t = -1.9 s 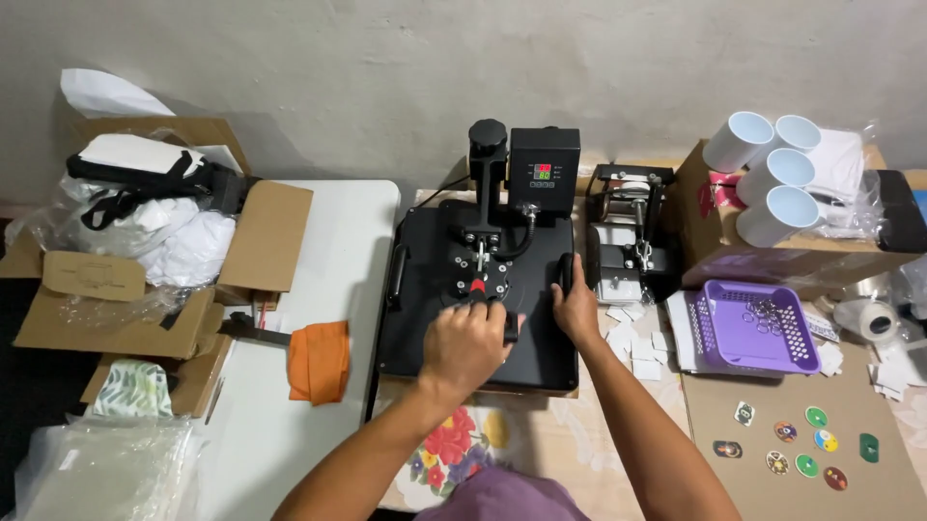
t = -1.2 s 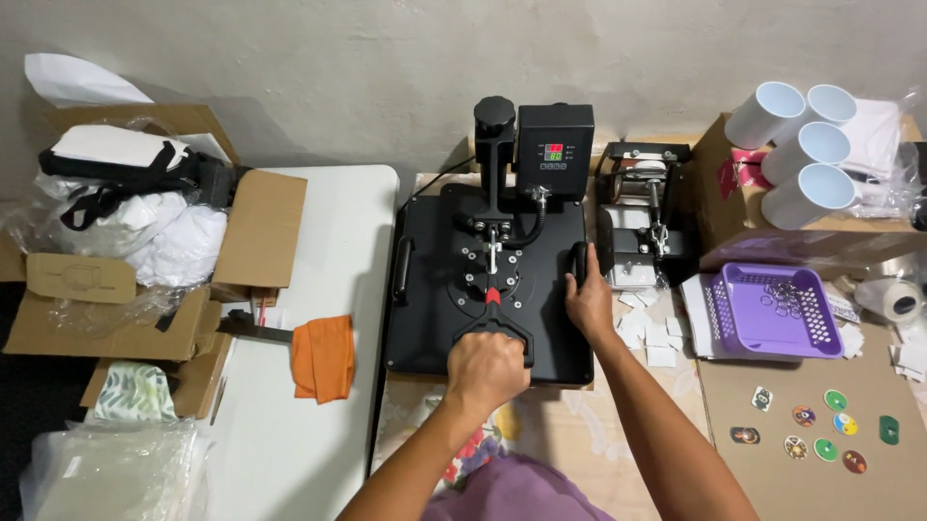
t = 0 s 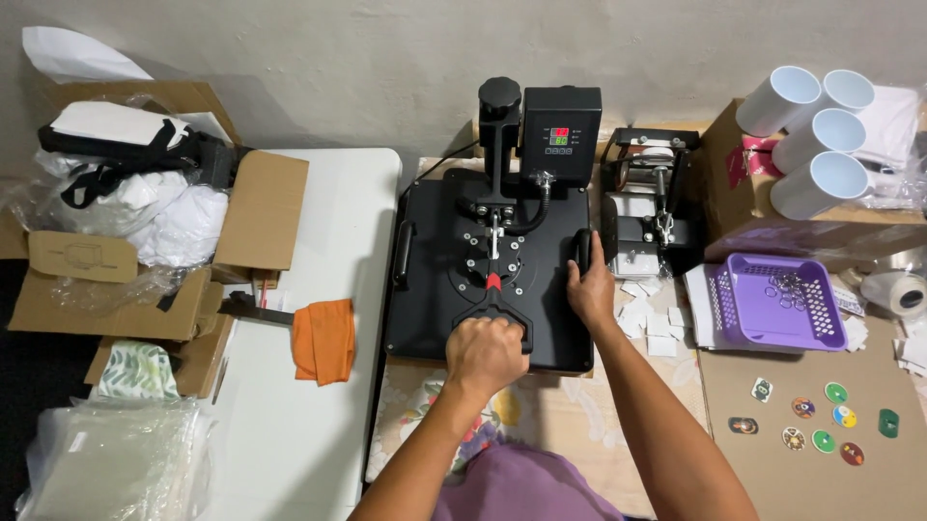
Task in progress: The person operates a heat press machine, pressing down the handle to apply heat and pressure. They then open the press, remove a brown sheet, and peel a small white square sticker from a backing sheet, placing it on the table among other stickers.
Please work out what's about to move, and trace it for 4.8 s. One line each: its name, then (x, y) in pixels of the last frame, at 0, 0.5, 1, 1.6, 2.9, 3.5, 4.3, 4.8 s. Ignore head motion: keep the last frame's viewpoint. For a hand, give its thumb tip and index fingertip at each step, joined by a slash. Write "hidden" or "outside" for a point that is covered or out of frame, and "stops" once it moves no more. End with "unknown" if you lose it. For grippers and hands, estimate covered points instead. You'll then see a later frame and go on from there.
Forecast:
black and red heat press handle: (492, 305) (492, 304) (480, 311) (488, 311) (496, 312) (478, 323) (503, 306) (518, 296)
left hand: (522, 339)/(510, 342) (519, 342)/(510, 343) (520, 343)/(513, 340) (526, 346)/(519, 340) (528, 336)/(514, 342) (507, 336)/(510, 331) outside outside
right hand: (572, 263)/(596, 230) (570, 263)/(596, 230) (566, 259)/(590, 226) (572, 259)/(598, 229) (569, 263)/(596, 232) (503, 296)/(507, 267) (532, 274)/(525, 284) (544, 265)/(536, 277)

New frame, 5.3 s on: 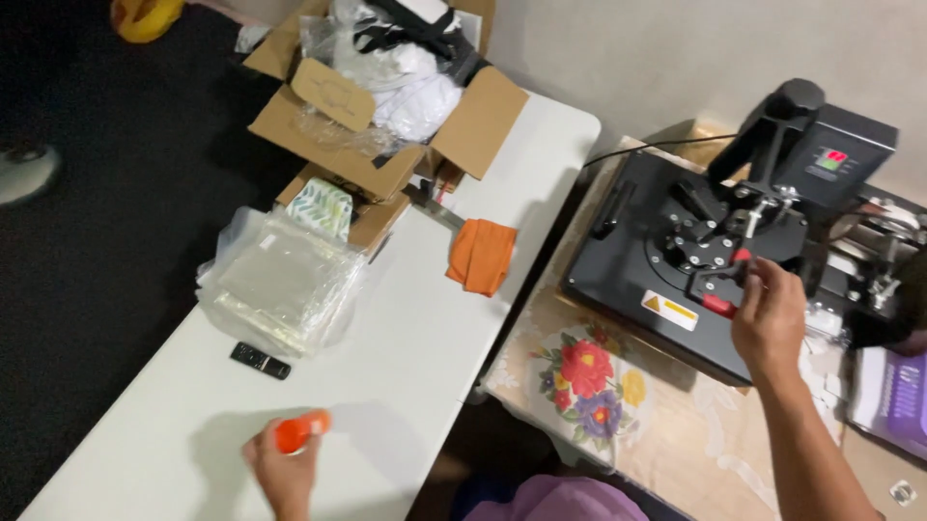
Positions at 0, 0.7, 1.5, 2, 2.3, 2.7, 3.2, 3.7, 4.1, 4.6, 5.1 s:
orange and white spray can: (309, 427) (748, 310) (743, 320) (743, 306) (752, 310) (669, 346) (537, 473) (577, 446) (568, 464) (561, 478) (557, 488)
orange spray can cap: (291, 436) (813, 274) (414, 368) (399, 388) stops
black and red heat press handle: (729, 284) (854, 269) (854, 269) (854, 269) (854, 269) (825, 277) (788, 268) (766, 275) (776, 274) stops
left hand: (317, 430)/(284, 421) (808, 300)/(782, 260) (428, 363)/(390, 365) (643, 357)/(616, 287) (741, 339)/(752, 266) (677, 358)/(657, 293) (541, 478)/(551, 443) (567, 433)/(583, 392) (540, 495)/(548, 478) outside/(593, 507) (537, 508)/(555, 493)
right hand: (754, 279)/(755, 264) (691, 327)/(701, 305) (711, 337)/(713, 314) (729, 323)/(709, 310) (741, 317)/(721, 309) (742, 305)/(708, 290) (700, 301)/(697, 287) (685, 296)/(709, 261) (685, 295)/(706, 266) stops

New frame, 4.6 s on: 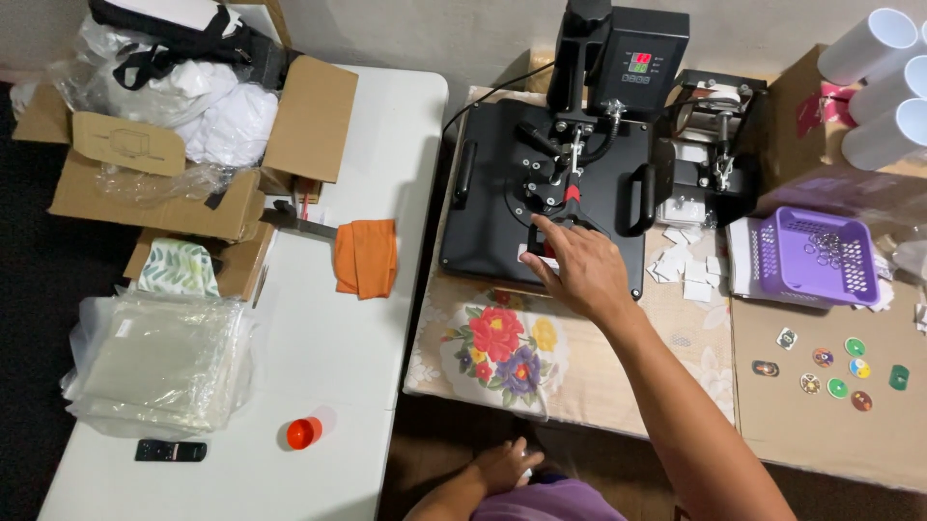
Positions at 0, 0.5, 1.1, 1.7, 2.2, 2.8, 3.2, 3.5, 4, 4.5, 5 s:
orange and white spray can: (494, 452) (506, 450) (434, 459) (321, 447) (327, 444) (327, 444) (327, 444) (332, 439) (333, 440) (301, 436) (301, 436)
orange spray can cap: (303, 433) (303, 433) (303, 433) (303, 433) (304, 431) (267, 435) (313, 456) (312, 444) (315, 444) (255, 449) hidden
black and red heat press handle: (568, 219) (568, 217) (578, 216) (581, 225) (578, 221) (573, 219) (577, 224) (576, 220) (583, 219) (599, 216) (605, 219)
left hand: (525, 479)/(542, 455) (496, 474)/(509, 454) (444, 463)/(434, 425) (340, 431)/(287, 430) (318, 421)/(302, 434) (275, 426)/(251, 437) (334, 442)/(291, 440) (324, 431)/(301, 435) (332, 440)/(302, 433) (340, 356)/(279, 342) (573, 267)/(569, 255)
right hand: (523, 256)/(536, 219) (523, 257)/(535, 216) (522, 262)/(533, 219) (523, 271)/(534, 221) (521, 268)/(532, 220) (522, 266)/(532, 219) (523, 268)/(535, 222) (521, 269)/(534, 223) (522, 272)/(535, 225) (531, 262)/(544, 217) (618, 220)/(603, 178)

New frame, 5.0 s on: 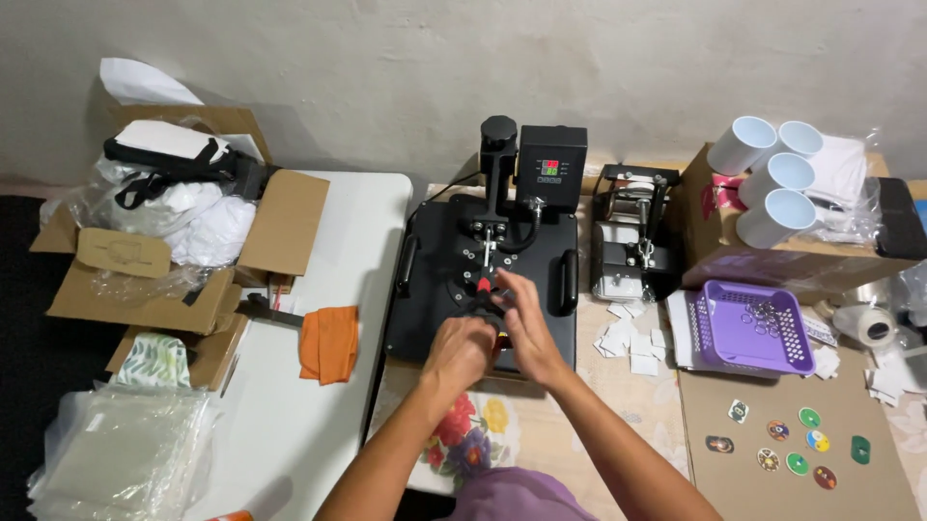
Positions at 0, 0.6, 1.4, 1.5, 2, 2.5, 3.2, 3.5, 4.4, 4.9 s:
left hand: (491, 348)/(489, 336) (506, 351)/(488, 352) (511, 347)/(493, 347) (511, 348)/(493, 347) (509, 347)/(491, 348) stops
right hand: (509, 307)/(501, 269) (556, 267)/(580, 257) stops

